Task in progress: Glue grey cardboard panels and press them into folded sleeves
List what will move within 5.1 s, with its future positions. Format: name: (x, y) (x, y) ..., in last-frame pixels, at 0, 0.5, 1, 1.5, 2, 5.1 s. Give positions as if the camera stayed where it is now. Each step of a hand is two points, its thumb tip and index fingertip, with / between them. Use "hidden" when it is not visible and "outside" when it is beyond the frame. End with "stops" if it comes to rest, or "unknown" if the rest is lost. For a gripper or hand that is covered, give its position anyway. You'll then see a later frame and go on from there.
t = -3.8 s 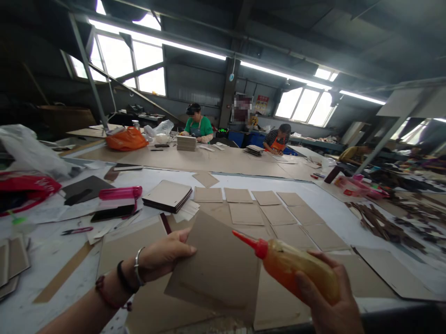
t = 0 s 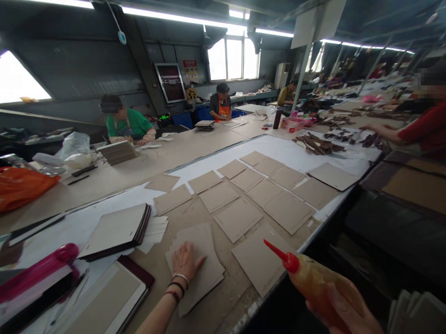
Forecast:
glue bottle with red nozzle: hidden (310, 286) (277, 277) (266, 274) (256, 291) hidden
grey cardboard panel: (197, 264) (199, 272) (172, 282) (169, 289) (167, 290) outside
left hand: (202, 256)/(191, 245) (188, 255)/(172, 246) (145, 287)/(153, 276) (144, 323)/(145, 303) (146, 322)/(143, 301) (165, 275)/(165, 279)

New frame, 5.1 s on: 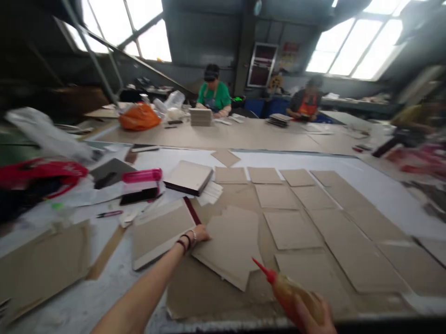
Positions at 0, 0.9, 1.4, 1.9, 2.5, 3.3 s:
glue bottle with red nozzle: hidden (287, 268) (286, 282) (269, 259) (261, 248) (289, 260)
grey cardboard panel: (226, 246) (229, 248) (229, 248) (234, 253) (237, 263) (250, 275)
left hand: (219, 235)/(217, 238) (219, 238)/(218, 234) (219, 238)/(218, 235) (224, 242)/(226, 239) (229, 243)/(233, 243) (241, 268)/(248, 263)

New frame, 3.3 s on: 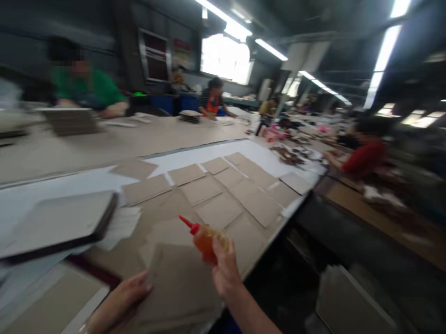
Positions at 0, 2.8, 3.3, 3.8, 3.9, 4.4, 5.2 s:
glue bottle with red nozzle: (209, 243) hidden hidden (256, 263) (257, 263) (249, 254) (249, 222)
grey cardboard panel: hidden (141, 269) (173, 285) (186, 275) (170, 275) (164, 282) (153, 279)
left hand: (166, 289)/(177, 274) (138, 253)/(142, 252) (149, 316)/(165, 310) (180, 291)/(179, 274) (173, 278)/(171, 265) (151, 274)/(155, 268) (153, 244)/(159, 235)

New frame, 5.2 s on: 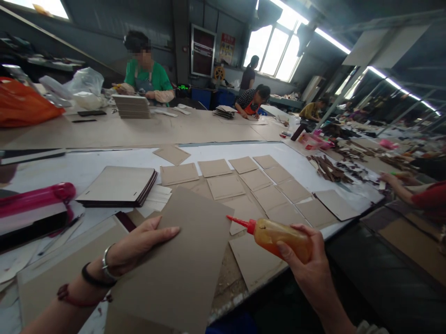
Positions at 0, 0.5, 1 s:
glue bottle with red nozzle: (280, 239) (268, 254) (257, 278)
grey cardboard panel: (178, 264) (176, 245) (172, 239)
left hand: (182, 232)/(187, 223) (178, 220)/(184, 212) (172, 213)/(180, 205)
right hand: (281, 242)/(294, 226) (270, 257)/(278, 238) (261, 281)/(264, 257)

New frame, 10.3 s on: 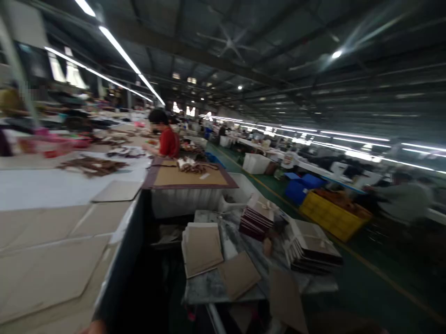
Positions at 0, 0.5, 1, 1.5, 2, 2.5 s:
glue bottle with red nozzle: hidden hidden (166, 293) outside outside (131, 278)

